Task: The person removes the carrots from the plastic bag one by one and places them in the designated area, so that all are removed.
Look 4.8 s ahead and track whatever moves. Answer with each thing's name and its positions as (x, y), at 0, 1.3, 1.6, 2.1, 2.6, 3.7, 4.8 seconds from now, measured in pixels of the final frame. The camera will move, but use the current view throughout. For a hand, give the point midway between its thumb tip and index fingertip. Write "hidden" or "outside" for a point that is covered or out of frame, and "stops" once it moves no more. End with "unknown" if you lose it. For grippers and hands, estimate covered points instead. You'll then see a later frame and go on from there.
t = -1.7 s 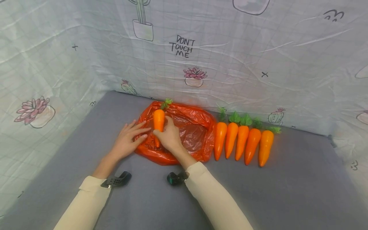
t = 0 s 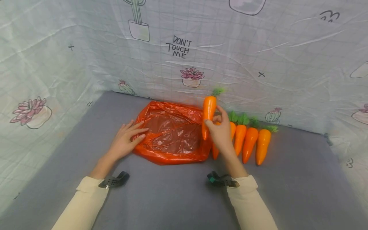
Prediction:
orange toy carrot with green leaves: (208, 114) (264, 124) (272, 130) (281, 139) (284, 145) (275, 150) (275, 150)
right hand: (211, 112) (268, 123) (277, 129) (286, 138) (290, 145) (281, 150) (278, 151)

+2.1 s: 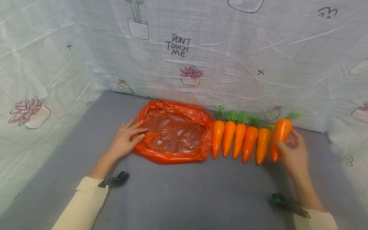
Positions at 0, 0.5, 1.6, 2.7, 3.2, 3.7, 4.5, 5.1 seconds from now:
orange toy carrot with green leaves: (281, 136) (284, 142) (275, 148) stops
right hand: (286, 135) (290, 142) (281, 147) stops

